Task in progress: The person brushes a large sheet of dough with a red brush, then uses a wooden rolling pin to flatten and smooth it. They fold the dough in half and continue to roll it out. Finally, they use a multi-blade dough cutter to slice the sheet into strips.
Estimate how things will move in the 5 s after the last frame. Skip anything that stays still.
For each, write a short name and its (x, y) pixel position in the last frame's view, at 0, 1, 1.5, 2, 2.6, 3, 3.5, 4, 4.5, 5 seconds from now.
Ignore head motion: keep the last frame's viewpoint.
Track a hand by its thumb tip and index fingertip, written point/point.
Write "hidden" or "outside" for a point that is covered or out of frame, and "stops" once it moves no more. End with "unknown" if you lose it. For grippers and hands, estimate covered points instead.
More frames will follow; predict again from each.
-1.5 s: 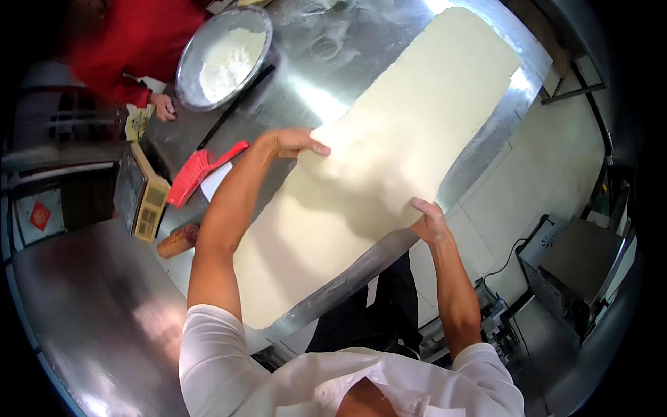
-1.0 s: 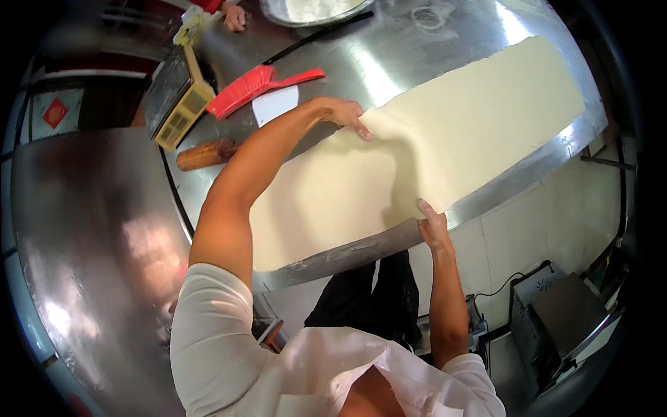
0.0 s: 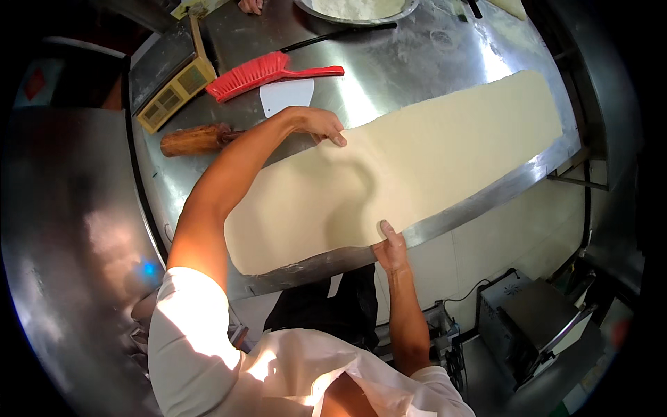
large dough sheet: (391, 172) (387, 178) (379, 184) (379, 181) (380, 182) (379, 181) (378, 181) (377, 177) stops
left hand: (346, 148)/(331, 146) (321, 144)/(313, 144) (342, 217)/(325, 192) (351, 233)/(335, 207) (356, 237)/(338, 211) (362, 250)/(353, 228) (353, 252)/(340, 231) (348, 245)/(348, 230) (344, 237)/(348, 223) (358, 253)/(348, 228)
right hand: (382, 222)/(381, 210) (377, 247)/(372, 247) (348, 190)/(345, 159) (328, 193)/(314, 166) (326, 193)/(315, 163) (315, 188)/(307, 155) (326, 200)/(315, 170) (359, 237)/(348, 207) (368, 235)/(357, 221) (366, 244)/(356, 217)

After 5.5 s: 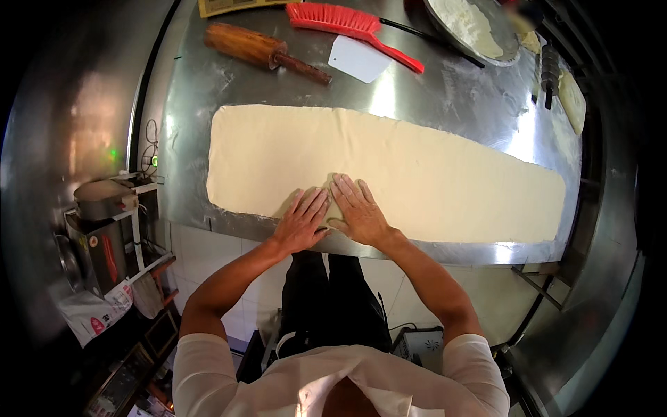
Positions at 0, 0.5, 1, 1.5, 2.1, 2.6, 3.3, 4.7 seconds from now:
large dough sheet: (377, 175) (380, 183) (380, 182) (380, 188) (407, 181) stops
left hand: (329, 234)/(329, 203) (350, 241)/(349, 208) (357, 234)/(349, 191) (374, 236)/(374, 195) (284, 162)/(263, 134) (347, 162)/(348, 127) (422, 224)/(429, 191) (547, 226)/(556, 214)
right hand: (333, 223)/(337, 189) (360, 241)/(355, 217) (334, 155)/(337, 123) (350, 149)/(355, 115) (404, 162)/(426, 140) (446, 182)/(462, 163) (463, 243)/(478, 228) (551, 224)/(560, 219)

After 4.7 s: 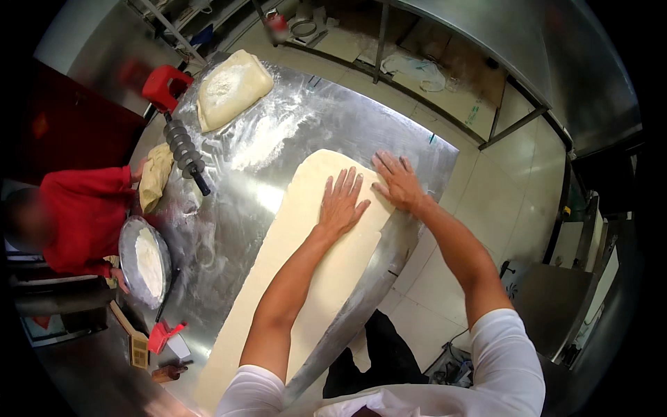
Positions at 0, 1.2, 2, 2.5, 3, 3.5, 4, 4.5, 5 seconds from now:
multi-blade roller dough cutter: (183, 149) (180, 161) (255, 319) (264, 409) outside outside outside (226, 410) (232, 413)
left hand: (369, 203)/(360, 176) (296, 314)/(274, 303) (247, 407)/(242, 415) (234, 411)/(237, 412) outside outside outside (210, 416)/(201, 413) outside
right hand: (375, 186)/(376, 159) (206, 177)/(216, 179) (302, 338)/(305, 334) (287, 412)/(283, 407) (274, 413)/(266, 407) outside/(249, 413) (254, 412)/(243, 402) (226, 395)/(216, 384) (230, 398)/(219, 388)

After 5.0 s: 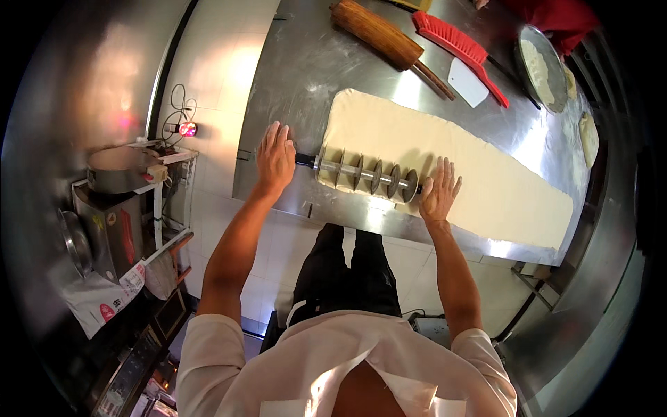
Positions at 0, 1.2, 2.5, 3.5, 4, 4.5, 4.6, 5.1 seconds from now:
multi-blade roller dough cutter: (365, 175) (365, 174) (384, 110) (406, 109) (428, 228) (433, 228) (432, 227) (422, 222)
thin dough scrap strip: hidden hidden (337, 96) (346, 90) (393, 220) (399, 222) (397, 219) (401, 223)
left hand: (290, 140)/(285, 126) (329, 218)/(333, 201) (312, 59)/(301, 45) (322, 61)/(311, 77) (373, 206)/(367, 214) (381, 204)/(373, 210) (396, 214)/(386, 213) (411, 234)/(403, 229)
right hand: (429, 175)/(442, 157) (352, 227)/(357, 208) (467, 111)/(479, 101) (493, 134)/(486, 149) (486, 232)/(481, 239) unknown

